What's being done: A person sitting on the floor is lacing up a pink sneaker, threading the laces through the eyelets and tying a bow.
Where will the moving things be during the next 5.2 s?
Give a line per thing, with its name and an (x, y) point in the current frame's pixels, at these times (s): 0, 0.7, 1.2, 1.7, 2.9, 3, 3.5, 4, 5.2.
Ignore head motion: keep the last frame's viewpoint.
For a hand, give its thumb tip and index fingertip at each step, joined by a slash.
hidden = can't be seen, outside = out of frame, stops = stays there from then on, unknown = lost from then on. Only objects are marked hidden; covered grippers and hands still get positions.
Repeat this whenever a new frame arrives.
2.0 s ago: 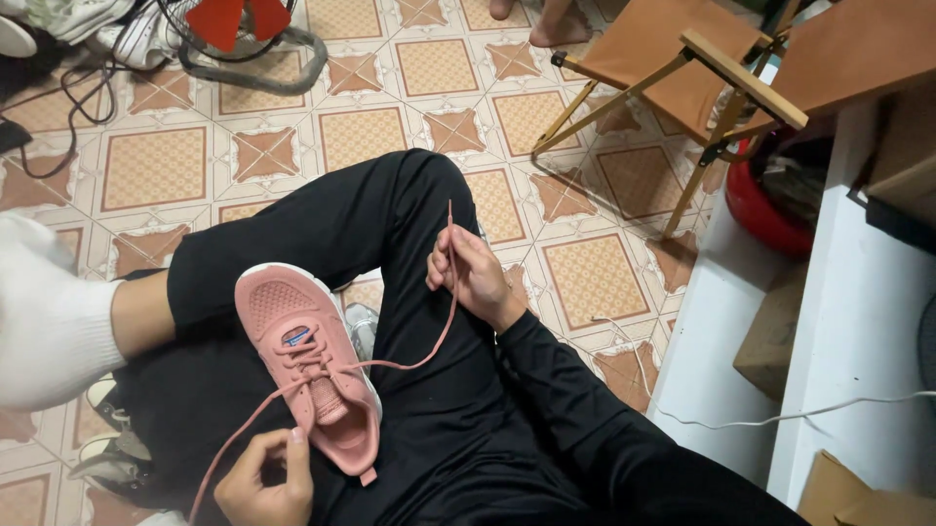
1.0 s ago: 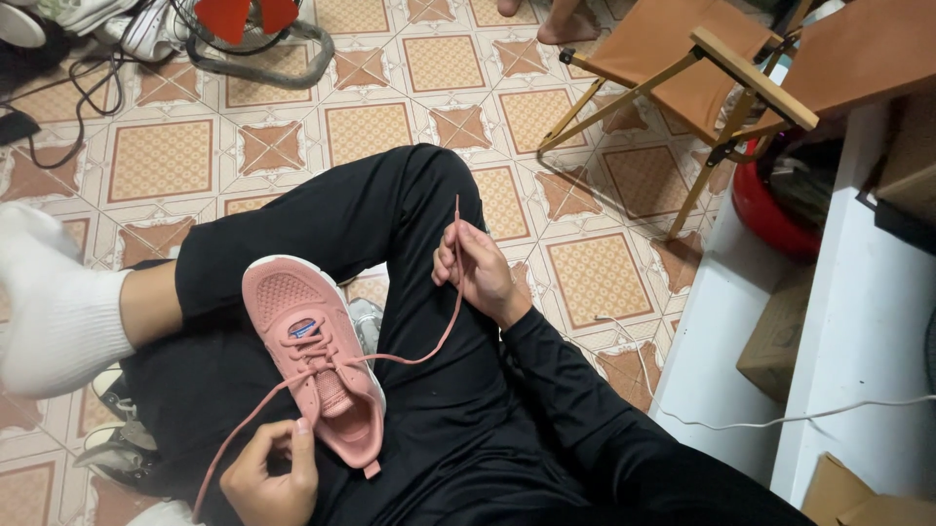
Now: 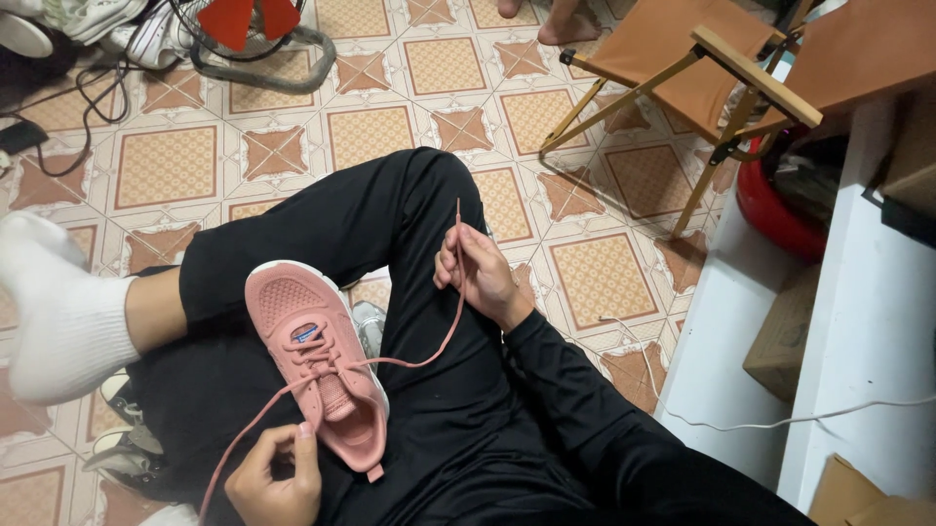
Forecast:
right hand: (465, 228)/(451, 243) (465, 227)/(450, 244) (464, 227)/(449, 244) (465, 228)/(450, 244) (465, 228)/(450, 245) (465, 228)/(450, 245) (464, 228)/(450, 245) (465, 228)/(450, 244) (578, 165)/(561, 177)

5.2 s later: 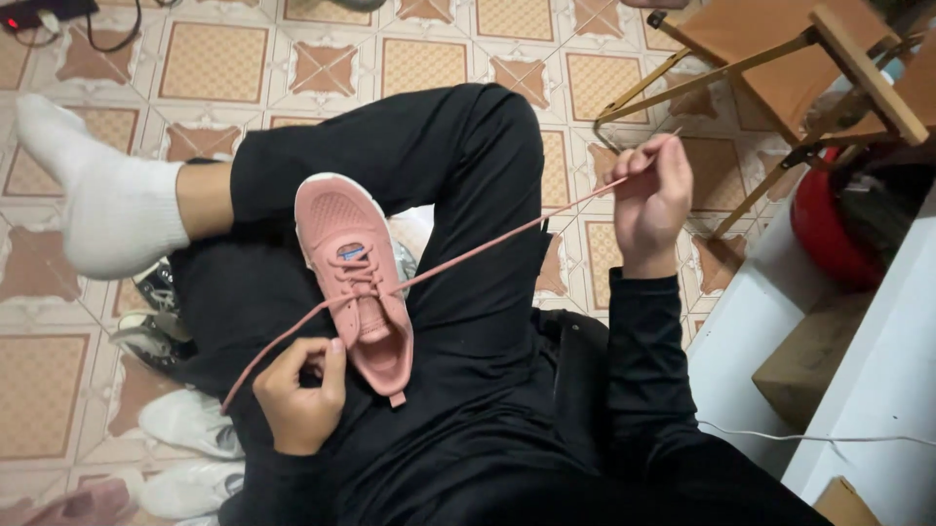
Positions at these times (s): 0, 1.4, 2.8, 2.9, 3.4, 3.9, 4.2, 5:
pink sneaker: (355, 281) (355, 281) (344, 266) stops
pink shoelace: (377, 291) (370, 285) (351, 283) (353, 282) (361, 278) (359, 278) (356, 279) (321, 305)
left hand: (335, 346)/(333, 352) (328, 337)/(325, 346) (360, 314)/(334, 304) (358, 314)/(334, 302) (355, 312)/(328, 296) (306, 316)/(285, 280) (246, 332)/(262, 309) (222, 453)/(225, 434)
right hand: (671, 140)/(649, 150) (703, 137)/(685, 125) (395, 294)/(384, 282) (387, 295)/(376, 281) (440, 224)/(436, 208) (608, 134)/(619, 121) (641, 138)/(653, 132) (347, 305)/(325, 276)

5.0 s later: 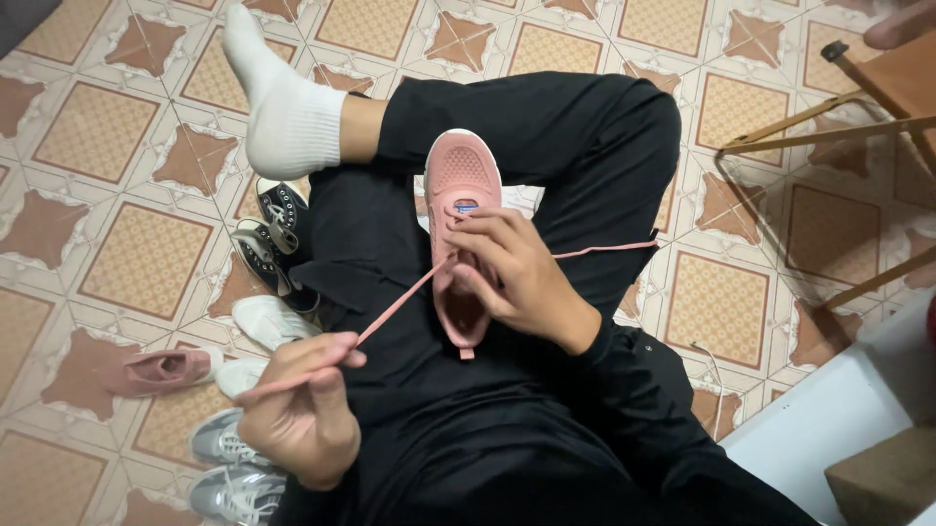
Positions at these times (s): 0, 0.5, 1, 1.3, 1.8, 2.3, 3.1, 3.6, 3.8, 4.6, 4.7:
pink shoelace: (443, 263) (447, 285) (484, 266) (504, 269) (520, 269) (528, 271) (506, 266) (483, 273) (469, 254) (453, 249) (453, 248)
left hand: (334, 366)/(337, 350) (338, 427)/(343, 401) (341, 385)/(343, 360) (373, 355)/(383, 337) (459, 339)/(464, 328) (451, 329)/(458, 319) (436, 316)/(436, 302) (466, 281)/(446, 261) (454, 273)/(446, 258) (442, 269)/(435, 256) (442, 269)/(436, 256)
right hand: (460, 271)/(449, 238) (460, 281)/(458, 275) (520, 336)/(524, 335) (601, 336)/(595, 342) (764, 306)/(737, 312) (891, 300)/(868, 305) outside (594, 257)/(587, 249) (496, 263)/(494, 259) (456, 261)/(461, 263) (456, 259)/(460, 262)

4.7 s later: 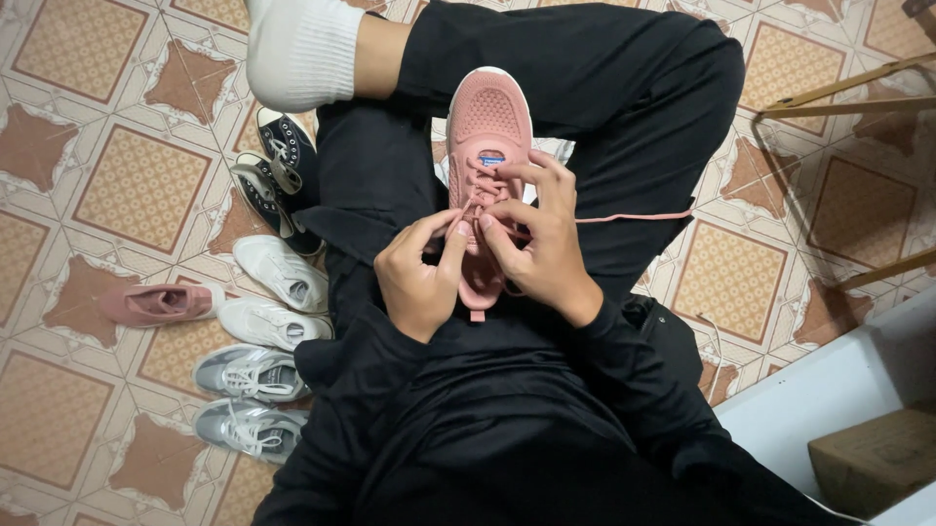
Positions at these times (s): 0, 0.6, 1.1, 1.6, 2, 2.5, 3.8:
left hand: (466, 225)/(460, 211) (463, 223)/(460, 207) (465, 215)/(467, 203) (416, 199)/(420, 199) (437, 211)/(436, 201) (459, 208)/(455, 215) (465, 212)/(469, 211)

